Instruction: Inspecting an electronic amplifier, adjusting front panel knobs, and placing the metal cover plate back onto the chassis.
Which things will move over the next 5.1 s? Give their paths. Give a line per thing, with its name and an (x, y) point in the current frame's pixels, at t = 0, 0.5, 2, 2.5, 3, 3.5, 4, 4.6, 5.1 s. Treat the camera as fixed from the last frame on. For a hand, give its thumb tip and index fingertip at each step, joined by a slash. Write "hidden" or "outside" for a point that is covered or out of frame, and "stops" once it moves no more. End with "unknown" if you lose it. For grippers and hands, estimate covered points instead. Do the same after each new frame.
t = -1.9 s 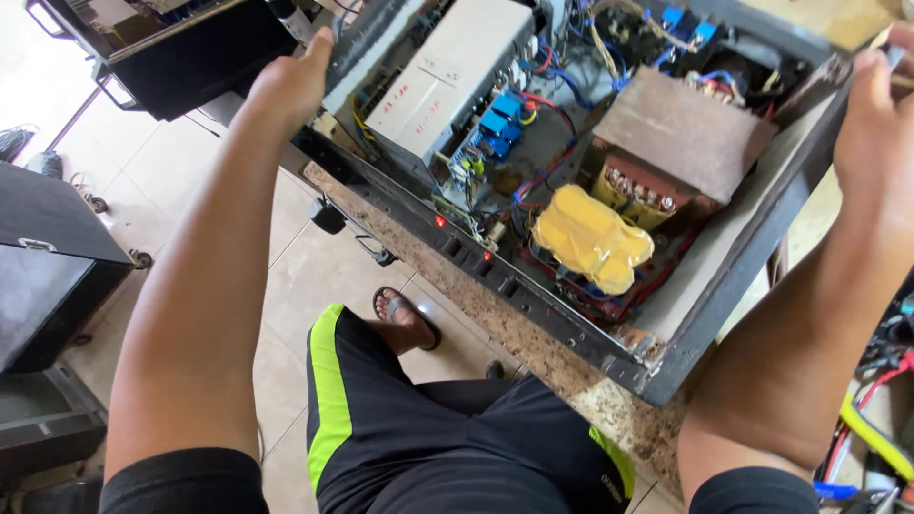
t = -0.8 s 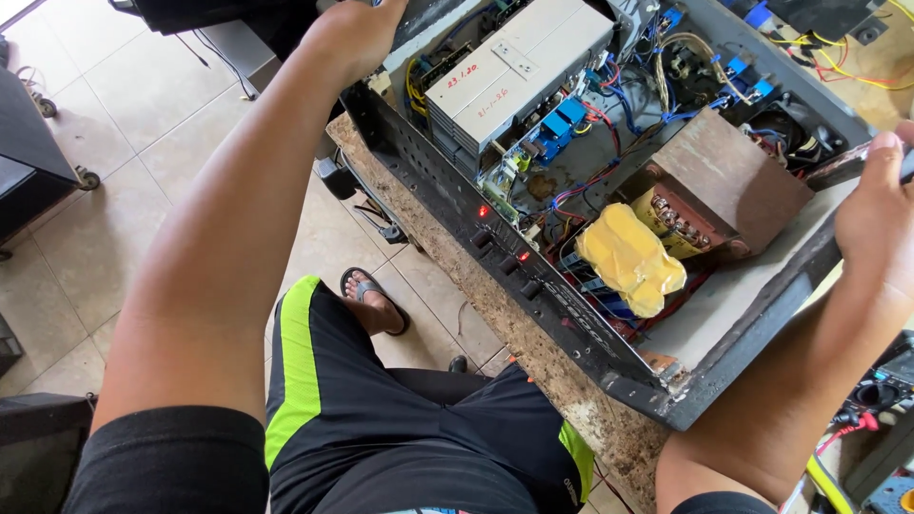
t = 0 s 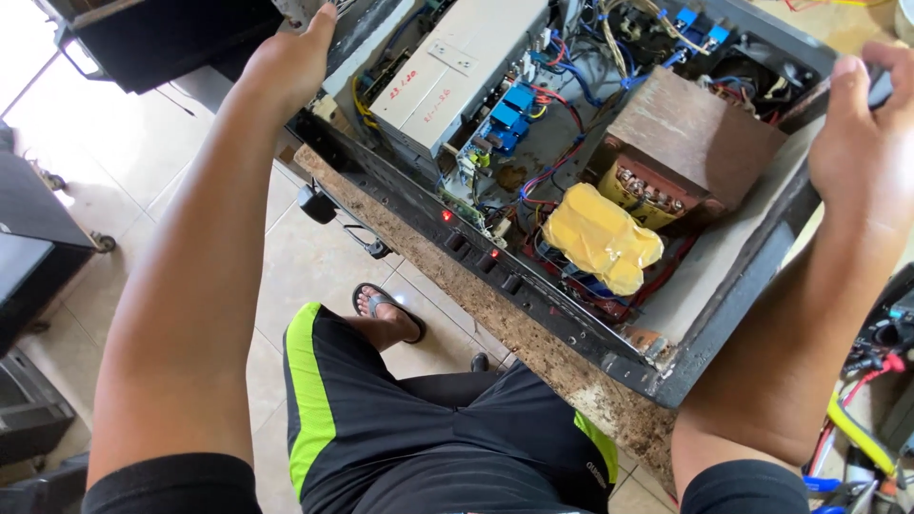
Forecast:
left hand: (326, 1)/(310, 77) (338, 0)/(320, 73) (337, 1)/(298, 43) (335, 3)/(298, 44) (329, 3)/(295, 47) (325, 5)/(309, 66) (331, 3)/(297, 49) (333, 2)/(302, 48) outside/(314, 65)
right hand: (854, 59)/(862, 52) (837, 58)/(879, 42) (830, 63)/(857, 57) (835, 59)/(857, 56) (836, 60)/(858, 53) (834, 62)/(860, 53) (835, 62)/(857, 61) (835, 55)/(880, 44) (830, 75)/(855, 103)

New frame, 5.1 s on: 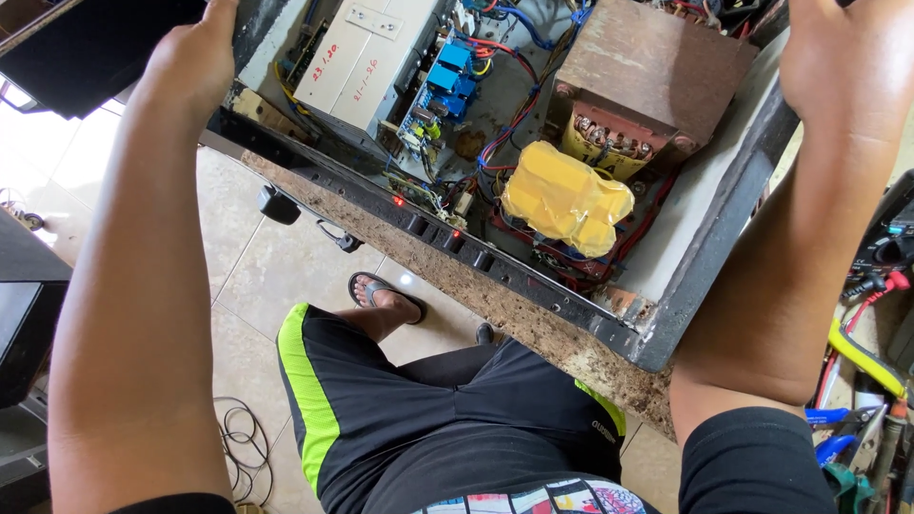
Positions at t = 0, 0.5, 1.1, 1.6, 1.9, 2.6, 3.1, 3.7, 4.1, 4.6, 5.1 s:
left hand: outside/(228, 58) (121, 15)/(127, 17) (428, 237)/(411, 228) (426, 233)/(412, 225) stops
right hand: outside outside outside outside outside (644, 57)/(664, 38) (646, 43)/(666, 24) (645, 43)/(666, 16) stops

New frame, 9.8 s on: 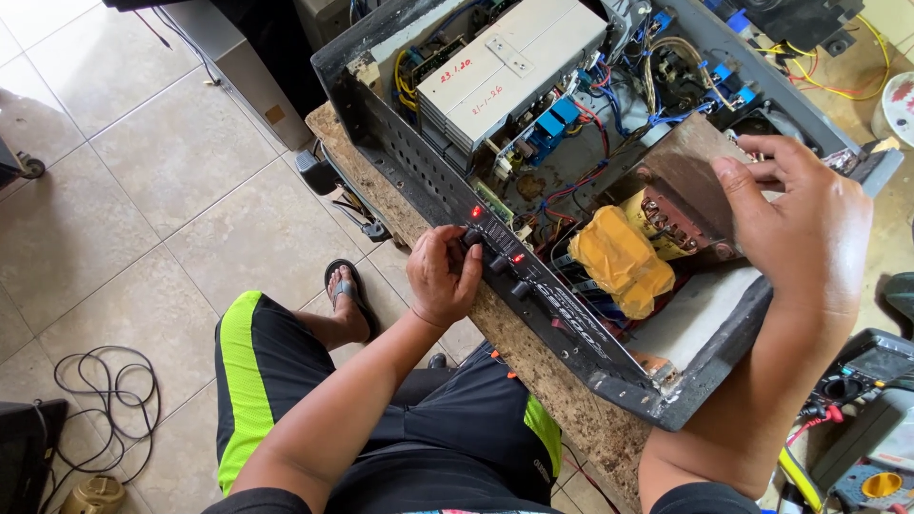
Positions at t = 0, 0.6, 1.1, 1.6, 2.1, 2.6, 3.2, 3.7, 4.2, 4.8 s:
right hand: (722, 160)/(738, 150) (726, 160)/(738, 156) (716, 170)/(730, 165) (699, 175)/(722, 173) (707, 174)/(714, 182) (710, 176)/(715, 182) stops

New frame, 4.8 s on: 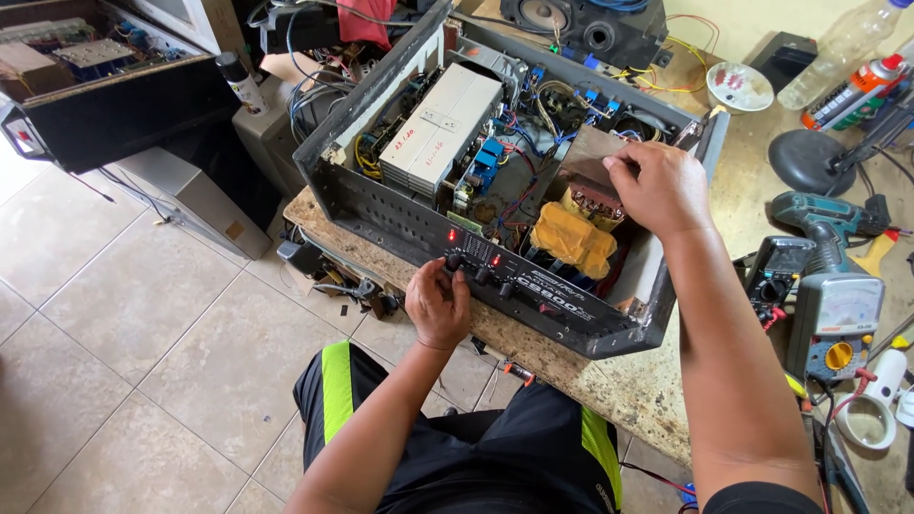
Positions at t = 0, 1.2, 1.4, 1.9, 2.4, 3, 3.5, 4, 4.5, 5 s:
black round control knob: (454, 261) (454, 261) (454, 261) (454, 261) (454, 261) (454, 262) (454, 262) (455, 263) (446, 272) (442, 282)
right hand: (611, 165)/(616, 163) (609, 164)/(616, 163) (611, 164)/(616, 163) (610, 165)/(615, 165) (610, 165)/(615, 164) (611, 166)/(616, 165) (611, 167)/(616, 164) (618, 157)/(615, 156) (674, 124)/(669, 133) (781, 122)/(779, 117)

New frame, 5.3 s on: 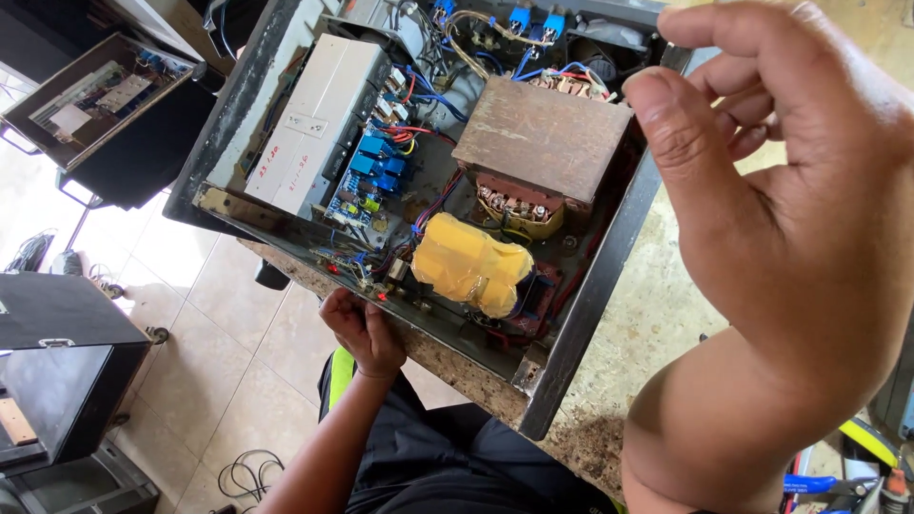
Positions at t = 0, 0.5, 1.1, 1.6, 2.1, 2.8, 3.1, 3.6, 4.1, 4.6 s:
black round control knob: (358, 303) (358, 298) (359, 299) (358, 299) (365, 297) (367, 289) stops
right hand: (650, 79)/(667, 41) (653, 86)/(665, 45) (635, 90)/(648, 48) (623, 93)/(637, 47) (625, 92)/(633, 54) (574, 115)/(583, 68) (561, 121)/(570, 75) (568, 118)/(578, 72) (605, 97)/(616, 59) (591, 99)/(602, 57)

